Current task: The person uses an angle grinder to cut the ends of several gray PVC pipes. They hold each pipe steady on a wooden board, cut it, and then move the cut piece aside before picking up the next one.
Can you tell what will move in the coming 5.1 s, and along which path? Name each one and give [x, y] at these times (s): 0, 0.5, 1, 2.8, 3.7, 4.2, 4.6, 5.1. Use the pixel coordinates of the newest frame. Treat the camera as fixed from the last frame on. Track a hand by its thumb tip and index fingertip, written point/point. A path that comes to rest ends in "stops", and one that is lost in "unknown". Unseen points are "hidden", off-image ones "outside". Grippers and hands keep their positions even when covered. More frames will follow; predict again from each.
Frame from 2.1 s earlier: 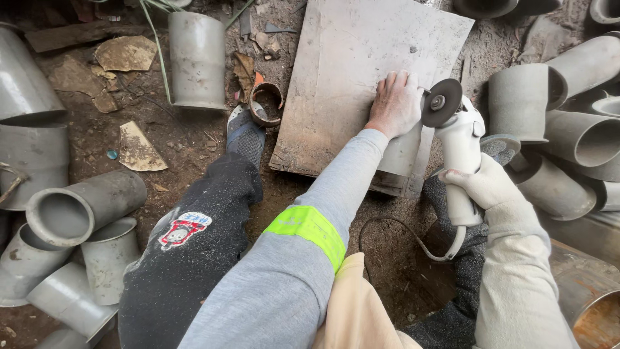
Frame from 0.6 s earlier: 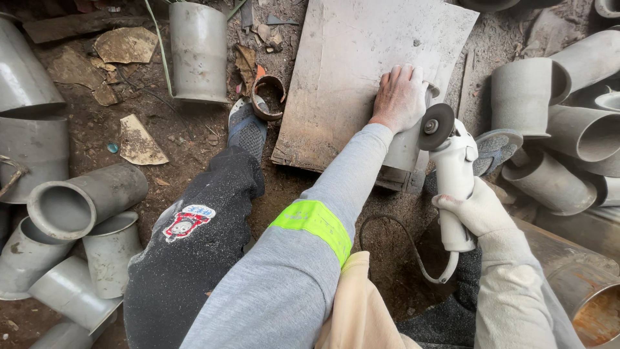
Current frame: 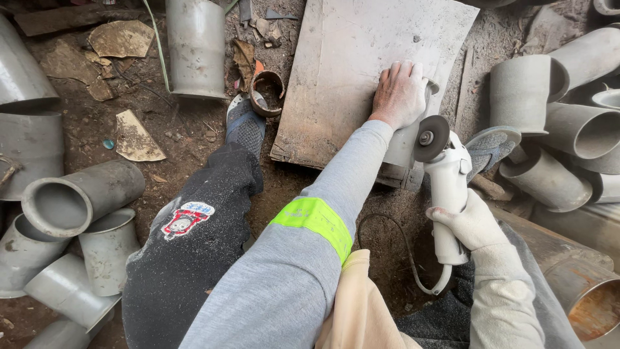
white angle grinder: [447, 189] [444, 200] [443, 231] [465, 210] [465, 100] [452, 91] [453, 98] [453, 106]
gray PVC pipe: [405, 131] [404, 129] [380, 101] hidden hidden hidden hidden hidden
gray PVC pipe: [197, 48] [197, 48] [197, 48] [411, 30] [382, 112] stops
green plastic string: [157, 37] [157, 37] [157, 37] hidden [338, 61] [333, 59] stops
left hand: [424, 84]/[418, 76] [425, 82]/[419, 76] [384, 43]/[380, 42] outside [390, 47]/[385, 65] stops
right hand: [430, 211]/[442, 197] [427, 222]/[440, 206] [431, 253]/[434, 234] [448, 229]/[461, 217] [448, 125]/[452, 113] [436, 117]/[445, 106] [437, 124]/[447, 116] [441, 133]/[453, 120]

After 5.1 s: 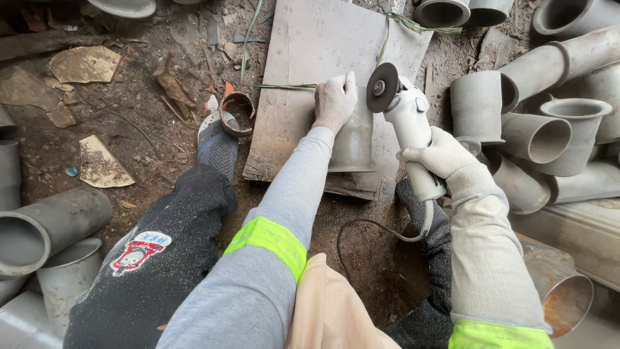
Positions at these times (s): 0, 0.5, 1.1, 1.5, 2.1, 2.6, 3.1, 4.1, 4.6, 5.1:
white angle grinder: [411, 129] [411, 138] [408, 139] [408, 153] [408, 170] [408, 182] [408, 193] [436, 248] [419, 225] [403, 212]
right hand: [400, 155]/[412, 141] [401, 165]/[411, 149] [398, 168]/[409, 152] [398, 180]/[410, 161] [397, 196]/[407, 176] [397, 209]/[404, 188] [397, 221]/[405, 195] [428, 270]/[431, 250] [404, 240]/[405, 230] [389, 233]/[394, 222]

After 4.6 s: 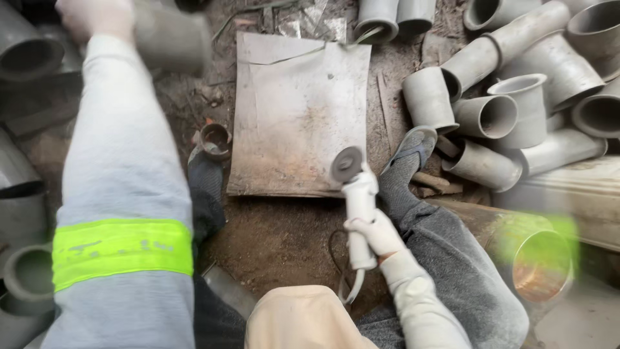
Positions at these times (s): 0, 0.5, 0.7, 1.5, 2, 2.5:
white angle grinder: [359, 207] [345, 200] [354, 194] [346, 188] [371, 175] [367, 171]
gray PVC pipe: [71, 70] [71, 70] [71, 70] [99, 22] [271, 146] [285, 137]
right hand: [347, 222]/[351, 214] [335, 220]/[342, 210] [340, 210]/[348, 202] [334, 205]/[347, 196] [353, 189]/[361, 181] [351, 188]/[362, 178]

